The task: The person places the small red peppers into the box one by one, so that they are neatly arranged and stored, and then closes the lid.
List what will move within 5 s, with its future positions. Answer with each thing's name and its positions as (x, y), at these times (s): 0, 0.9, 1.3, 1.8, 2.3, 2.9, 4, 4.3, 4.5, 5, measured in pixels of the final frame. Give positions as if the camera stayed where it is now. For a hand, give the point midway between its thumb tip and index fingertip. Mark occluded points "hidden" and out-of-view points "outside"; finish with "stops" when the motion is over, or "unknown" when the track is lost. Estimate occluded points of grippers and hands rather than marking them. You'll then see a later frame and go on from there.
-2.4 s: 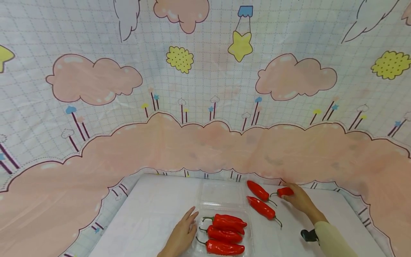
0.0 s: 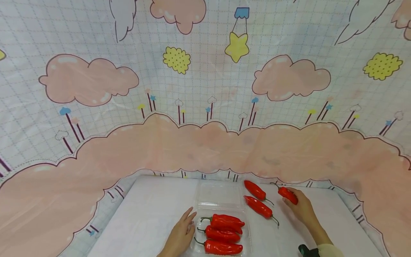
long red pepper: (289, 196) (280, 199) (275, 201) (269, 204) (263, 209) (255, 214) (237, 229) (232, 229) (230, 230) (225, 233)
right hand: (281, 194) (271, 196) (265, 198) (258, 201) (251, 205) (243, 211) (224, 227) (221, 229) (219, 229) (216, 234)

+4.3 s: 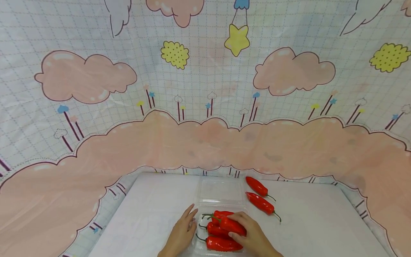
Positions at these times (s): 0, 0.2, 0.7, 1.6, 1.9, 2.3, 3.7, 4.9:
long red pepper: (233, 226) (231, 227) (227, 230) (225, 235) (226, 235) stops
right hand: (222, 226) (220, 226) (218, 231) (216, 237) (216, 236) (221, 228) (247, 208) (262, 205)

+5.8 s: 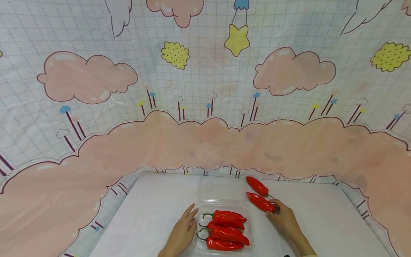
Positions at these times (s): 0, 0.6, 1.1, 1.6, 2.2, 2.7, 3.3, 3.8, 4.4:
pointed red pepper: (261, 203) (261, 203) (264, 202) (268, 202) (273, 202) (273, 203) (270, 205) (266, 207) (256, 212)
right hand: (263, 207) (266, 204) (267, 199) (269, 195) (273, 190) (270, 191) (266, 191) (261, 192) (251, 197)

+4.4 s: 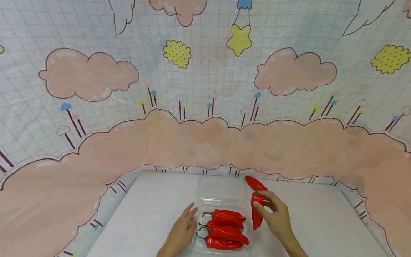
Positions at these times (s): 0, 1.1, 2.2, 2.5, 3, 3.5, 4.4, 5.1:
pointed red pepper: (257, 211) (239, 213) (225, 218) (223, 220) (221, 222) (223, 220) (228, 221) (231, 223)
right hand: (251, 197) (228, 208) (214, 217) (212, 219) (208, 221) (212, 220) (217, 219) (227, 210)

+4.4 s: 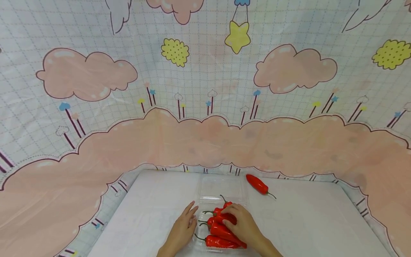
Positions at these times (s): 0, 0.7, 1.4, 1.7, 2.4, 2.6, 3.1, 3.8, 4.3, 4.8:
right hand: (218, 218) (227, 209) (241, 200) (246, 197) (256, 191) (257, 191) stops

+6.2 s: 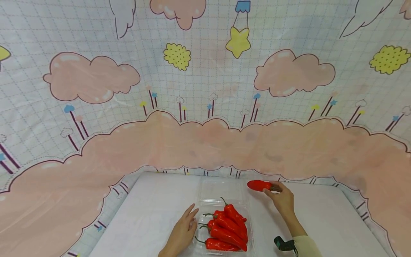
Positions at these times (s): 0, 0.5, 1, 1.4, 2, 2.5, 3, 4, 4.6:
plump red pepper: (259, 186) (260, 186) (262, 190) (264, 194) (262, 201) (255, 205) (245, 212) (234, 222) (224, 230)
right hand: (263, 185) (262, 183) (264, 180) (263, 180) (256, 187) (248, 192) (238, 199) (220, 217) (215, 227)

